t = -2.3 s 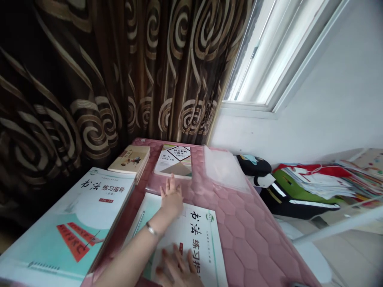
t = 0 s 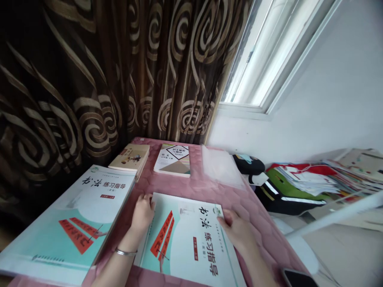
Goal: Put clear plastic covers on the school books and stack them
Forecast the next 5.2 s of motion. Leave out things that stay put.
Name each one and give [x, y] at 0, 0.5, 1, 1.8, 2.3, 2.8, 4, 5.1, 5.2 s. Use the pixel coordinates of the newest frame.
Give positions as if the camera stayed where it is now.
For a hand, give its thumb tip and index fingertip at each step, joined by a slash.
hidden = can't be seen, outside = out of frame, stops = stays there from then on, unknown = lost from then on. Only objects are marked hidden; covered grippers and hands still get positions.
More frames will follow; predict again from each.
left hand: [151, 202]/[153, 197] [149, 208]/[163, 197] [150, 208]/[163, 197] [152, 203]/[163, 198] [164, 201]/[161, 209] [166, 211]/[158, 210] [157, 189]/[152, 184] [159, 193]/[154, 181] [159, 194]/[155, 180]
right hand: [221, 216]/[220, 211] [209, 225]/[204, 213] outside/[160, 244] [185, 242]/[186, 254] [190, 223]/[197, 234] [193, 227]/[195, 237] [174, 223]/[169, 210] stops

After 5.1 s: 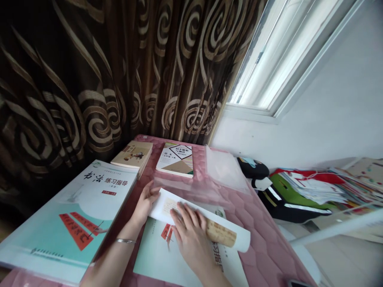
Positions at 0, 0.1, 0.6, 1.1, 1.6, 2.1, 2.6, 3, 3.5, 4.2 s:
clear plastic book cover: [193, 196] [192, 196] [194, 197] [195, 200] [193, 196] [194, 194] [194, 194] [194, 194] [189, 188] [189, 189]
left hand: [161, 193]/[156, 179] [161, 193]/[157, 179] [162, 193]/[155, 185] [162, 196]/[160, 188] [163, 197]/[159, 184] [164, 199]/[160, 185] [166, 196]/[163, 187] [166, 197]/[164, 187] [162, 193]/[158, 183] [162, 193]/[157, 180]
right hand: [177, 224]/[170, 211] [177, 225]/[169, 211] [175, 225]/[170, 211] [175, 227]/[169, 213] [176, 226]/[170, 212] [172, 228]/[169, 214] [175, 227]/[170, 213] [175, 226]/[170, 211] [192, 214]/[188, 203] [221, 204]/[224, 196]

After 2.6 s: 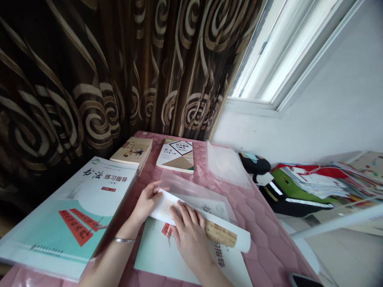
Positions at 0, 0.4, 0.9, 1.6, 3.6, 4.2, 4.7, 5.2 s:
clear plastic book cover: [194, 190] [194, 190] [190, 183] [190, 184] [193, 181] stops
left hand: [166, 192]/[163, 183] [166, 193]/[164, 183] [162, 188]/[158, 179] stops
right hand: [176, 222]/[170, 208] [175, 222]/[171, 207] [193, 209]/[189, 199] [222, 199]/[225, 191] [232, 198]/[236, 186] [231, 197]/[230, 192] unknown

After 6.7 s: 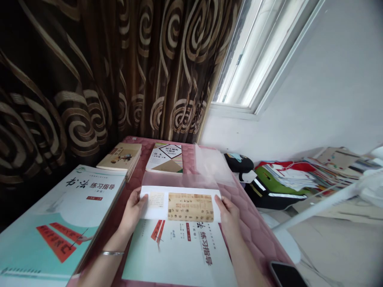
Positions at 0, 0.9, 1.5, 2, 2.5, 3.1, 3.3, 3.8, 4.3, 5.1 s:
clear plastic book cover: [181, 180] [180, 179] [179, 178] [179, 178] [179, 177] [179, 176] [179, 175] [179, 174] stops

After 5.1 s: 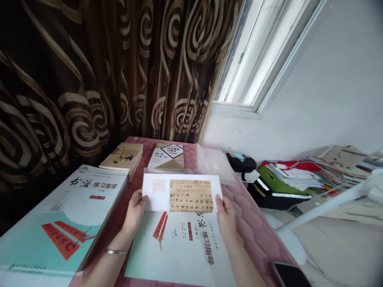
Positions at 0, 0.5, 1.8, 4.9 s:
white and teal calligraphy workbook: [180, 228] [180, 228] [180, 227] [174, 234]
clear plastic book cover: [181, 171] [182, 171] [182, 172] [177, 180]
left hand: [149, 195]/[147, 192] [149, 194]/[147, 192] [150, 194]/[147, 193] [174, 280]/[182, 256]
right hand: [216, 197]/[215, 202] [216, 196]/[215, 202] [215, 196]/[215, 204] [205, 197]/[203, 201]

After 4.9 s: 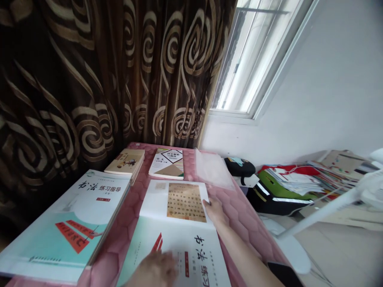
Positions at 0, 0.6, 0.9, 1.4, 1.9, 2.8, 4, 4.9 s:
left hand: [174, 275]/[181, 254] [176, 236]/[174, 214] [175, 233]/[173, 213] [158, 212]/[155, 199] [177, 208]/[175, 194] [180, 192]/[178, 183] [168, 189]/[167, 180] [170, 191]/[168, 181]
right hand: [204, 200]/[202, 203] [203, 199]/[205, 190] [172, 220]/[171, 207] [192, 219]/[193, 207] [181, 208]/[181, 198] unknown

